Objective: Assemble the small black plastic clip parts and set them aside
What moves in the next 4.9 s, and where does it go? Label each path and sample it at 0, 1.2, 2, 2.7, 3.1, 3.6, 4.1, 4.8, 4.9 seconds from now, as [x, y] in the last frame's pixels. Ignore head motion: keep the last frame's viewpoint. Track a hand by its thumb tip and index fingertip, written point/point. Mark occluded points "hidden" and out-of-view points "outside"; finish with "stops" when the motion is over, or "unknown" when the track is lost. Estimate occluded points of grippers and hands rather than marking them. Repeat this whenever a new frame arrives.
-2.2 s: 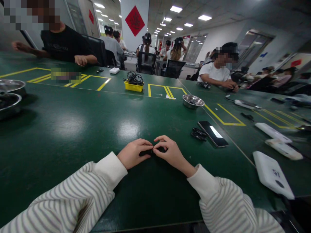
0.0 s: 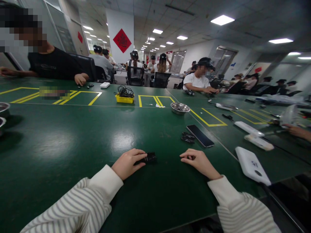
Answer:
black plastic clip: [147, 158] [148, 157] [147, 156] [142, 155] [95, 155] [75, 150] [66, 147] stops
black plastic clip: [188, 140] [188, 140] [188, 140] [188, 140] [188, 140] [188, 140] [190, 141] [153, 148] [148, 151]
small metal pin: [181, 159] [152, 151] [148, 156] hidden hidden hidden hidden hidden hidden
left hand: [144, 163]/[148, 157] [143, 163]/[148, 156] [143, 162]/[148, 156] [138, 159]/[142, 153] [93, 161]/[98, 152] [73, 153]/[76, 148] [66, 150]/[63, 139] [140, 157]/[144, 147] [142, 156]/[145, 145]
right hand: [182, 160]/[180, 159] [154, 155]/[153, 156] [150, 158]/[149, 159] [145, 159]/[143, 156] [101, 157]/[99, 154] [85, 155]/[84, 147] [172, 139]/[169, 138] [157, 148]/[153, 147] [149, 150]/[145, 150]

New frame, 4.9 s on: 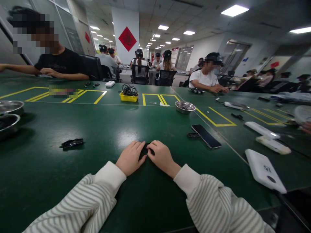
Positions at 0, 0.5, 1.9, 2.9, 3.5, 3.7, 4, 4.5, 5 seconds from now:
black plastic clip: [151, 150] [148, 151] [135, 149] [144, 163] stops
left hand: [145, 155]/[147, 144] [140, 154]/[143, 149] [135, 153]/[135, 146] [142, 168]/[147, 158] [142, 168]/[147, 157] [142, 167]/[147, 158] stops
right hand: [151, 149]/[148, 149] [152, 155]/[150, 146] [157, 141]/[154, 143] [161, 165]/[161, 166] [145, 161]/[144, 162] [145, 162]/[144, 163] [145, 163]/[144, 163] [146, 160]/[145, 161] [154, 150]/[154, 151]

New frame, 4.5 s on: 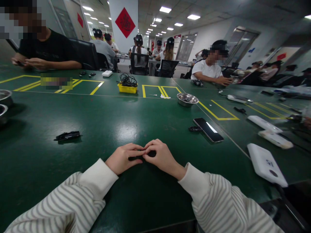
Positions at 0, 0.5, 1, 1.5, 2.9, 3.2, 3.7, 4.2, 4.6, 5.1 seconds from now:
black plastic clip: [143, 155] [143, 156] [143, 156] [143, 154] [144, 155] [143, 152] [143, 152] [143, 153] [125, 147] [71, 147]
small metal pin: hidden [152, 144] [157, 144] [144, 153] hidden hidden hidden hidden hidden hidden
small metal pin: [151, 147] [151, 147] [151, 147] hidden [153, 146] [147, 146] [144, 151] hidden hidden hidden
left hand: [141, 160]/[147, 153] [141, 160]/[146, 152] [141, 160]/[146, 152] [141, 160]/[146, 153] [142, 159]/[147, 153] [140, 157]/[145, 151] [140, 156]/[145, 151] [140, 156]/[144, 150] [122, 152]/[127, 145] [71, 151]/[76, 143]
right hand: [146, 154]/[146, 154] [154, 144]/[154, 145] [158, 148]/[157, 149] [146, 155]/[145, 155] [154, 145]/[154, 146] [149, 147]/[149, 148] [146, 152]/[146, 153] [148, 157]/[144, 152] [129, 150]/[127, 148] [80, 148]/[78, 143]

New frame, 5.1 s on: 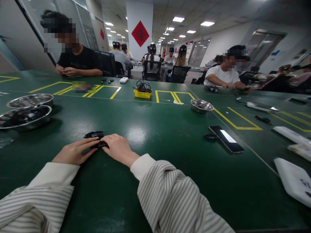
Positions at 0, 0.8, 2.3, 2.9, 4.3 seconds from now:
black plastic clip: [210, 137] [212, 137] [165, 143] [160, 152] [160, 155]
left hand: [96, 148]/[99, 142] [112, 151]/[117, 146] [162, 143]/[164, 134] [156, 155]/[155, 149] [157, 161]/[160, 152]
right hand: [103, 147]/[101, 142] [216, 134]/[212, 132] [161, 152]/[160, 141] [167, 148]/[166, 148] [160, 156]/[159, 158]

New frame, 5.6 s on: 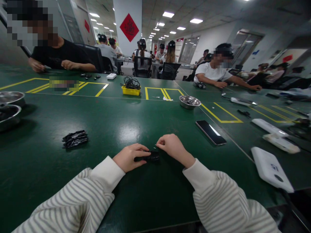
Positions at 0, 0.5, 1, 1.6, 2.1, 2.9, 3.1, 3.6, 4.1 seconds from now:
black plastic clip: [148, 157] [147, 155] [147, 154] [148, 152] [151, 164] [149, 151] [148, 151] [148, 151] [141, 151]
left hand: [145, 160]/[152, 155] [145, 159]/[151, 153] [145, 158]/[151, 152] [145, 158]/[150, 152] [148, 168]/[155, 162] [144, 158]/[149, 152] [144, 158]/[149, 152] [144, 157]/[148, 151] [137, 155]/[142, 150]
right hand: [159, 145]/[159, 147] [158, 146]/[156, 147] [150, 154]/[150, 155] [151, 153]/[151, 153] [155, 148]/[155, 148] [152, 150]/[151, 152] [151, 152]/[151, 154] [150, 155]/[149, 153] [145, 154]/[142, 152]

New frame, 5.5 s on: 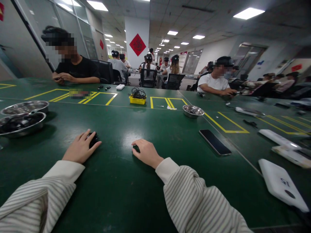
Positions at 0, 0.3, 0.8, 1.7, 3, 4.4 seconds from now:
black plastic clip: [136, 148] [155, 147] [157, 148] [154, 146] [148, 161] [151, 162]
left hand: [99, 141]/[97, 132] [106, 143]/[106, 131] [151, 161]/[154, 145] [155, 148]/[158, 140] [146, 168]/[150, 159] [147, 167]/[151, 161]
right hand: [133, 149]/[132, 146] [151, 148]/[148, 146] [151, 153]/[152, 144] [154, 155]/[153, 146] [151, 162]/[149, 163] [157, 152]/[156, 153]

